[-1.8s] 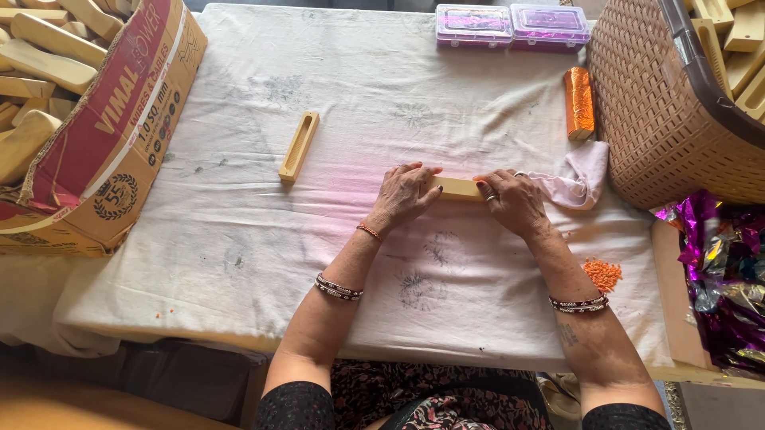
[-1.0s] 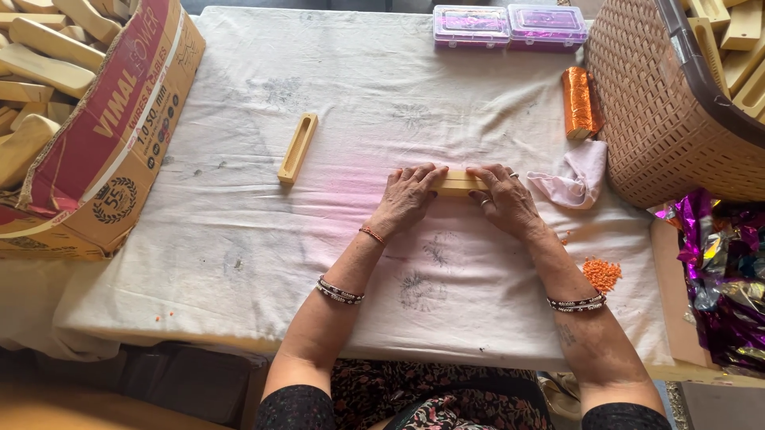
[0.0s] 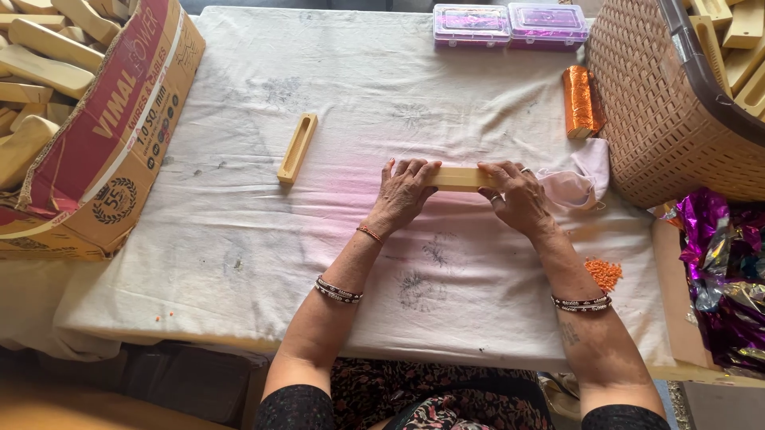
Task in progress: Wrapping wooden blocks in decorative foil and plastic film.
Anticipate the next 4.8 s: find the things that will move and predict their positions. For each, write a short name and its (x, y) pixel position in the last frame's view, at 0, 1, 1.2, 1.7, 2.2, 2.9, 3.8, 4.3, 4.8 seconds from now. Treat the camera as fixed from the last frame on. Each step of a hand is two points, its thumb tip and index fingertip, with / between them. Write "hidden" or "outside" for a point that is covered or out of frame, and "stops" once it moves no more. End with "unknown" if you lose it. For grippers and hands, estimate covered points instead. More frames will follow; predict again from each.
blue and silver foil sheet: hidden hidden hidden hidden hidden (728, 247) outside (740, 317) (656, 269)
left hand: (435, 190)/(438, 162) (437, 195)/(438, 168) (434, 195)/(438, 167) (431, 195)/(436, 165) (430, 196)/(436, 165) (451, 183)/(454, 161) (728, 315)/(747, 293) (711, 308)/(734, 271) (694, 315)/(706, 288)
right hand: (479, 193)/(478, 165) (502, 170)/(505, 158) (529, 160)/(530, 154) outside (762, 336)/(764, 319) (759, 288)/outside outside outside (733, 267)/(741, 260)

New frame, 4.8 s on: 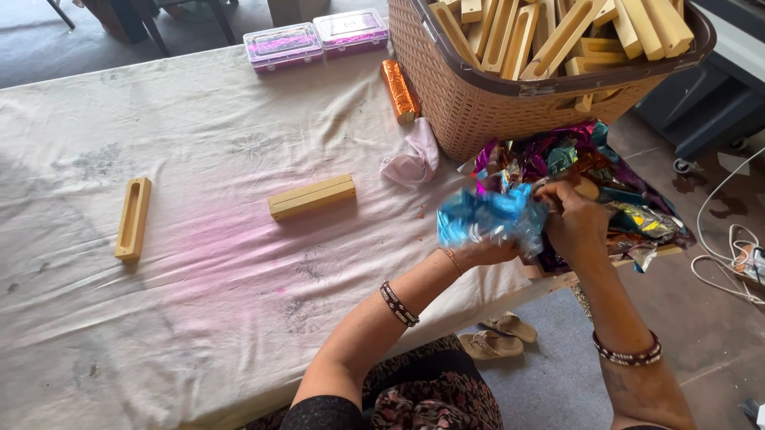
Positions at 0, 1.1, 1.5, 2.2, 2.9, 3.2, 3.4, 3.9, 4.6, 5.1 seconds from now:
two-piece wooden block: (312, 196) (312, 196) (312, 196) (312, 196) (312, 196) (312, 196) (312, 196) (316, 183) (368, 158) (368, 158)
blue and silver foil sheet: (493, 219) (559, 242) (570, 238) (567, 233) (396, 214) (256, 206) (221, 205) (276, 195) (294, 191) (306, 199)
smooth tan oval stone: (581, 186) (573, 185) (574, 186) (563, 190) (561, 188) (545, 179) (532, 203) stops
left hand: (528, 247)/(531, 221) (533, 236)/(554, 216) (546, 235)/(550, 225) (545, 234)/(539, 232) (393, 209)/(403, 190) (244, 192)/(244, 178) (207, 199)/(197, 193) (253, 191)/(256, 192) (274, 197)/(266, 193) (250, 196)/(245, 181)
right hand: (539, 199)/(543, 191) (585, 188)/(578, 184) (581, 218)/(577, 173) (569, 203)/(575, 179) (569, 190)/(576, 171) (543, 166)/(556, 155) (452, 171)/(450, 162) (326, 193)/(322, 172) (301, 200)/(315, 158) (341, 171)/(346, 159)

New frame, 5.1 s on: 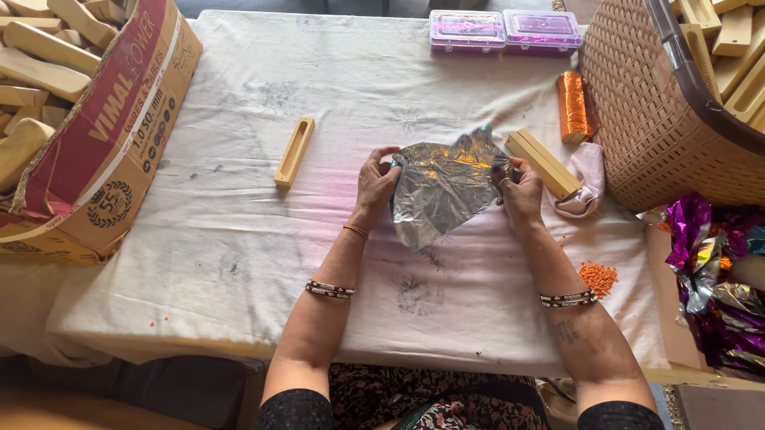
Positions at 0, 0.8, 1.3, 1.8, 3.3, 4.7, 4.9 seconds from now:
two-piece wooden block: (543, 164) (543, 164) (543, 164) (543, 164) (498, 163) (451, 171) (440, 184)
left hand: (399, 166)/(398, 150) (434, 207)/(427, 180) (421, 190)/(412, 178) (429, 211)/(435, 182) (457, 228)/(453, 217) (442, 217)/(411, 143) (428, 196)/(411, 141)
right hand: (493, 168)/(499, 158) (477, 176)/(481, 166) (431, 210)/(440, 208) (439, 214)/(450, 188) (499, 176)/(508, 163) (468, 183)/(469, 165) (463, 195)/(457, 172)

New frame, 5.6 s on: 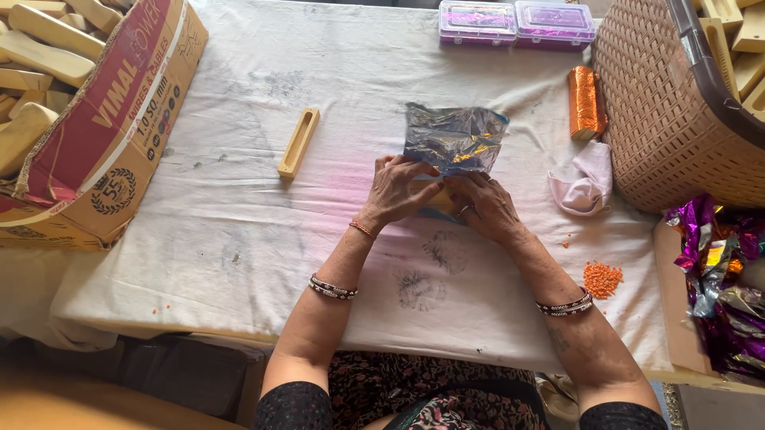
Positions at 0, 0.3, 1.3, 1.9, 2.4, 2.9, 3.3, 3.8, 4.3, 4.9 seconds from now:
two-piece wooden block: (442, 198) (447, 191) (452, 189) (452, 189) (454, 190) (452, 186) (452, 186) (445, 185) stops
blue and silver foil sheet: (452, 150) (447, 163) (457, 176) (454, 163) (454, 162) (452, 173) (450, 170) stops
left hand: (439, 184)/(435, 174) (421, 157)/(434, 146) (427, 189)/(420, 175) (436, 178)/(431, 177) (435, 192)/(435, 183) (435, 179)/(434, 171) (429, 177)/(428, 176) (416, 199)/(415, 172) (418, 186)/(414, 169) (421, 180)/(417, 161)
right hand: (459, 208)/(450, 179) (472, 172)/(459, 165) (469, 207)/(458, 183) (471, 184)/(468, 177) (474, 176)/(474, 170) (474, 180)/(476, 174) (476, 176)/(475, 162) (475, 184)/(474, 172) (472, 184)/(471, 170) (478, 174)/(481, 178)

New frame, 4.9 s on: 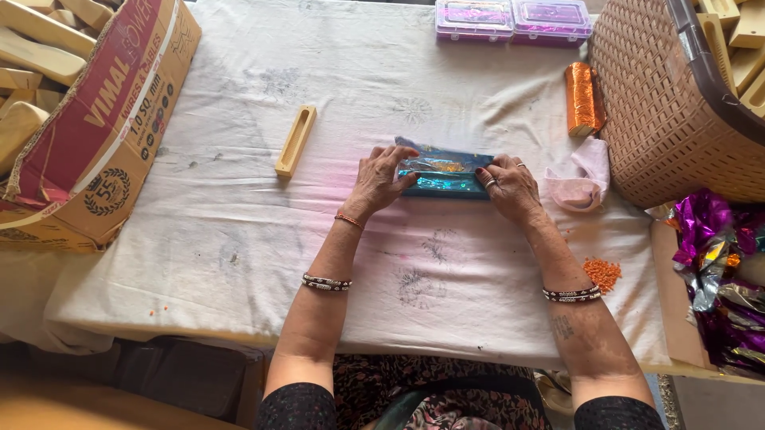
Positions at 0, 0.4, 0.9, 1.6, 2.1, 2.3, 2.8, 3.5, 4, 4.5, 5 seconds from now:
left hand: (420, 178)/(417, 159) (419, 196)/(423, 171) (414, 187)/(415, 168) (421, 174)/(421, 160) (416, 183)/(416, 164) (416, 175)/(415, 165) (418, 171)/(412, 152) (418, 176)/(416, 165) (422, 173)/(422, 164) (416, 183)/(418, 165) (418, 175)/(421, 170)
right hand: (477, 172)/(480, 176) (488, 174)/(484, 169) (473, 186)/(473, 171) (483, 167)/(481, 166) (480, 188)/(482, 165) (478, 184)/(479, 167) (478, 175)/(477, 159) (474, 184)/(471, 171) (477, 177)/(473, 164) (470, 187)/(470, 174) (477, 179)/(473, 167)

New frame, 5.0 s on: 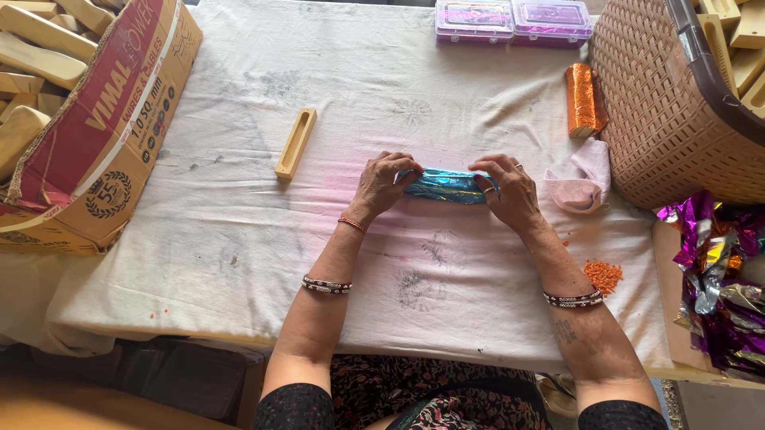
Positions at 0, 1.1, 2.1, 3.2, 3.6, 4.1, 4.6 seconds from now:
two-piece wooden block: (446, 186) (449, 178) (443, 166) (557, 97) (554, 101) (561, 103) (561, 103)
blue and silver foil sheet: (446, 186) (449, 178) (443, 166) (557, 97) (554, 101) (561, 103) (561, 103)
left hand: (418, 176)/(421, 171) (422, 188)/(422, 166) (412, 171)/(411, 156) (419, 186)/(422, 176) (419, 186)/(421, 177) (420, 190)/(423, 178) (418, 192)/(422, 178)
right hand: (477, 179)/(473, 167) (488, 187)/(479, 170) (480, 186)/(476, 169) (557, 123)/(561, 124) (547, 136)/(564, 126) (594, 128)/(599, 125) (759, 77)/outside

